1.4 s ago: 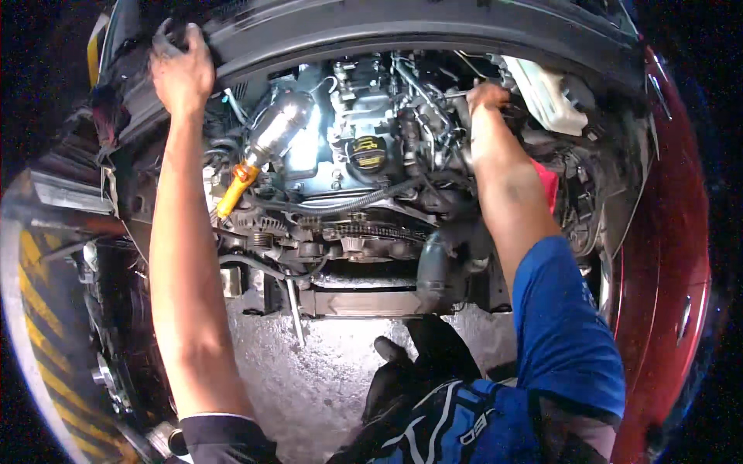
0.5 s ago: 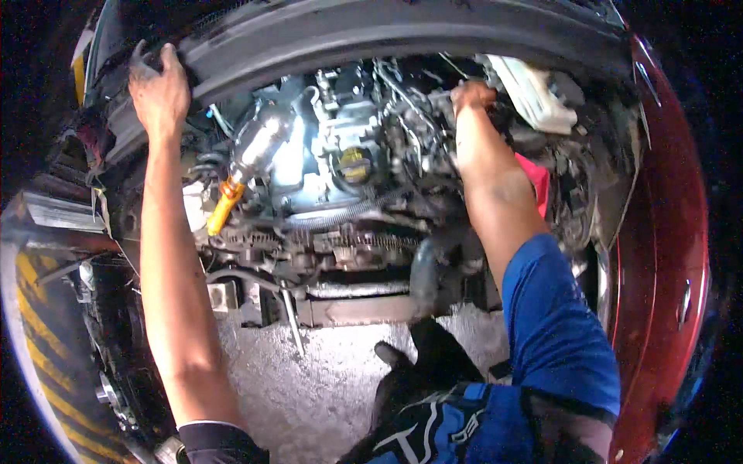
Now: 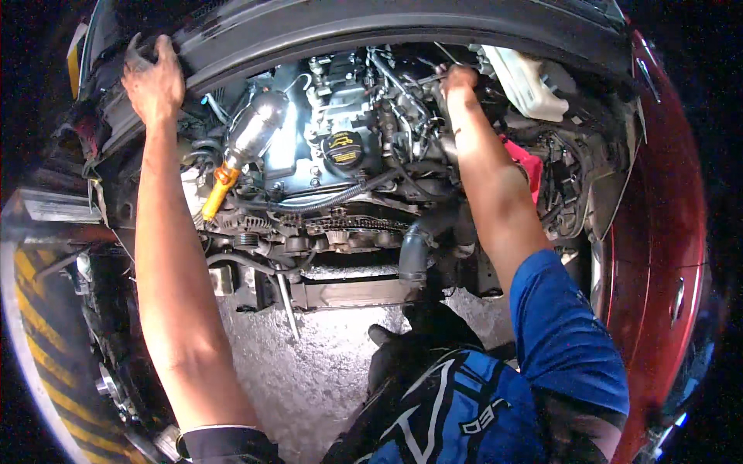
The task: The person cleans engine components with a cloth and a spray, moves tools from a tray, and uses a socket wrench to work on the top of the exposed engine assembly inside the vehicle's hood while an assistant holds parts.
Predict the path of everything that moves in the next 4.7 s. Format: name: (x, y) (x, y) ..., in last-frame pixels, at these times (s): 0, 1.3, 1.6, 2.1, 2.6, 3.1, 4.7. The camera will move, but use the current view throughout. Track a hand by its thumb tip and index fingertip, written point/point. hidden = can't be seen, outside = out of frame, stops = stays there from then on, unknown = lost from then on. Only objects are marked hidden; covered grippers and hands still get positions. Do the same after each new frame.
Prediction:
long steel combination wrench: (441, 77) (447, 85) (449, 89) (448, 90) (449, 85) (449, 84) (443, 77)
right hand: (453, 60)/(443, 65) (483, 77)/(476, 84) (479, 79)/(475, 92) (476, 75)/(472, 87) (471, 76)/(462, 74) (446, 85)/(452, 89) (456, 69)/(453, 65)

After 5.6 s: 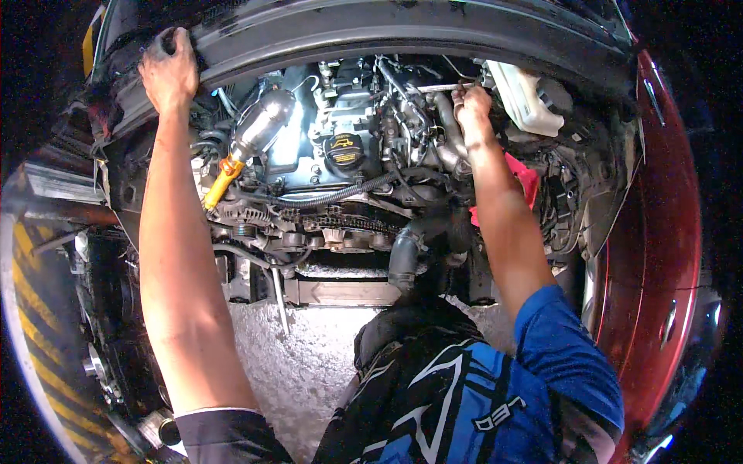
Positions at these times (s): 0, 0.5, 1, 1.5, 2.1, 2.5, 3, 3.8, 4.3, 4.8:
long steel combination wrench: (448, 87) (456, 98) (453, 97) (447, 84) (458, 103) (493, 165) outside outside outside outside
left hand: (187, 28)/(164, 32) (190, 27)/(162, 35) (184, 29)/(162, 36) (184, 31)/(165, 38) (187, 31)/(167, 40) (174, 36)/(166, 38) (185, 229)/(180, 217) (141, 120)/(150, 107) (224, 17)/(228, 11) (129, 51)/(122, 37)
right hand: (472, 81)/(467, 80) (476, 90)/(468, 83) (462, 86)/(456, 82) (456, 71)/(456, 70) (488, 103)/(486, 98) (530, 191)/(517, 182) outside outside outside outside

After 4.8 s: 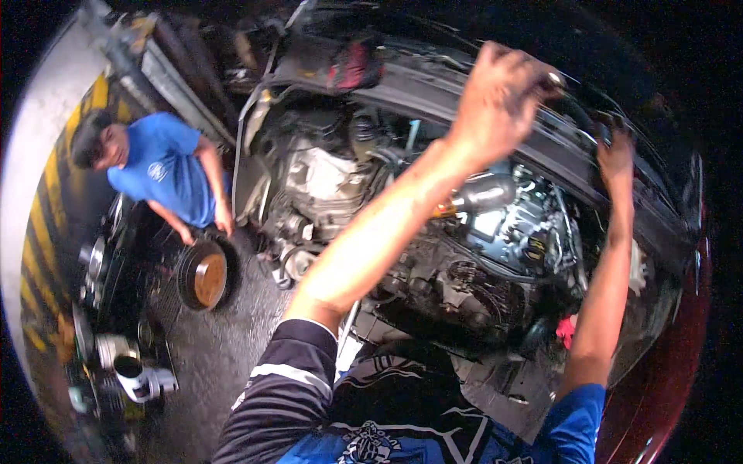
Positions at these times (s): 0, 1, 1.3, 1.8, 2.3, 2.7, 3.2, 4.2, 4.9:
small chrome socket wrench: hidden (551, 236) (535, 207) (518, 204) (527, 204) (521, 205) (485, 209) (505, 191) (509, 193)
left hand: (539, 100)/(551, 90) (415, 320)/(420, 296) (397, 323)/(400, 301) (394, 310)/(395, 289) (427, 293)/(429, 279) (509, 231)/(506, 222) (519, 228)/(519, 220) (520, 218)/(518, 210) (520, 223)/(518, 205)
right hand: (600, 133)/(606, 121) (552, 235)/(560, 234) (537, 210)/(542, 211) (518, 208)/(523, 212) (530, 206)/(531, 210) (523, 214)/(528, 207) (471, 203)/(468, 208) (477, 191)/(482, 195) (481, 189)/(482, 193)

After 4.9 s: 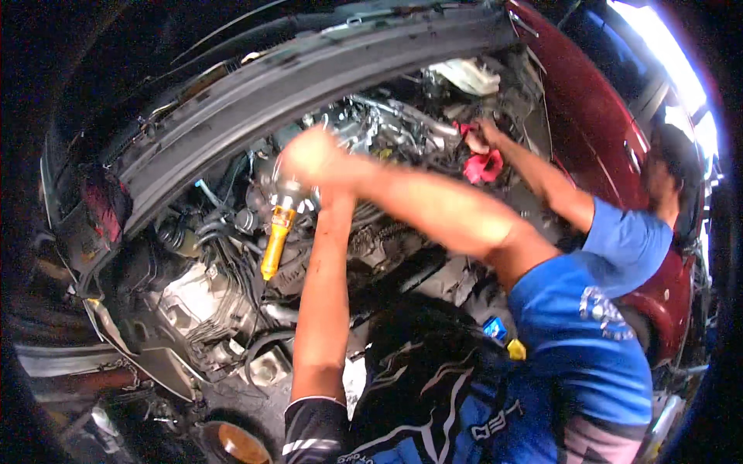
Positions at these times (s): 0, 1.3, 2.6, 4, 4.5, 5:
small chrome socket wrench: (318, 145) (359, 126) (363, 139) (359, 140) hidden hidden
left hand: (352, 153)/(335, 143) (353, 190)/(347, 186) (321, 327)/(319, 325) (333, 338)/(329, 336) (328, 349)/(324, 345) (322, 357)/(319, 354)
right hand: (293, 173)/(297, 174) (358, 124)/(376, 124) (372, 130)/(374, 127) (374, 130)/(368, 128) (370, 140)/(359, 138) (390, 129)/(379, 125)

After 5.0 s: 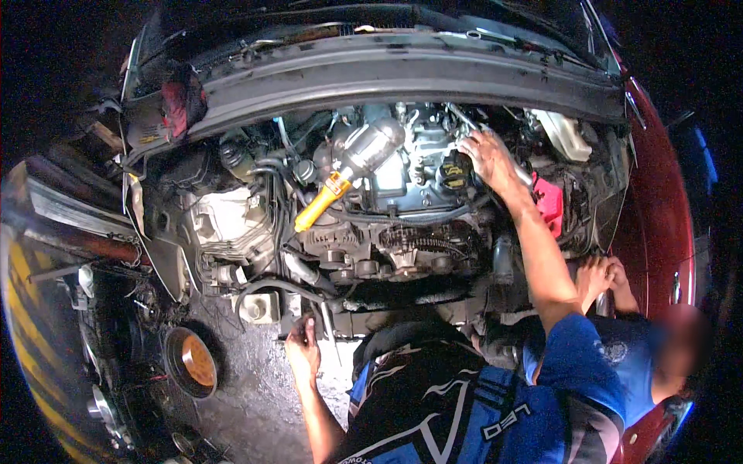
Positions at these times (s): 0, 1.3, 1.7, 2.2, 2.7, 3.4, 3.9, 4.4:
left hand: (309, 322)/(308, 318) (408, 147)/(407, 142) (395, 150)/(390, 145) (406, 152)/(399, 150) (398, 152)/(392, 153) (398, 152)/(393, 154) (401, 151)/(394, 148) (399, 149)/(393, 146)
right hand: (472, 151)/(464, 143) (536, 169)/(530, 169) (517, 149)/(516, 152) (511, 151)/(509, 156) stops

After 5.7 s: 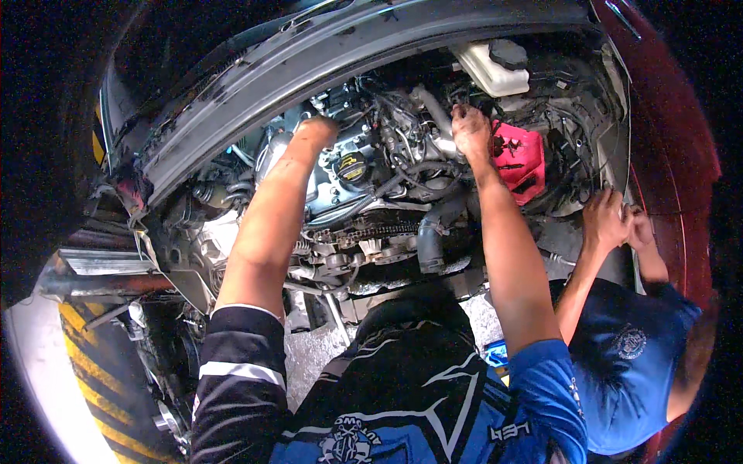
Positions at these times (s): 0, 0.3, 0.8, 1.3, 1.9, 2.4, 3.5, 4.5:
left hand: (329, 143)/(327, 139) (356, 107)/(354, 100) (385, 102)/(376, 87) (379, 99)/(377, 83) (376, 104)/(378, 89) (372, 108)/(377, 92) (369, 108)/(370, 93) (369, 113)/(367, 105)

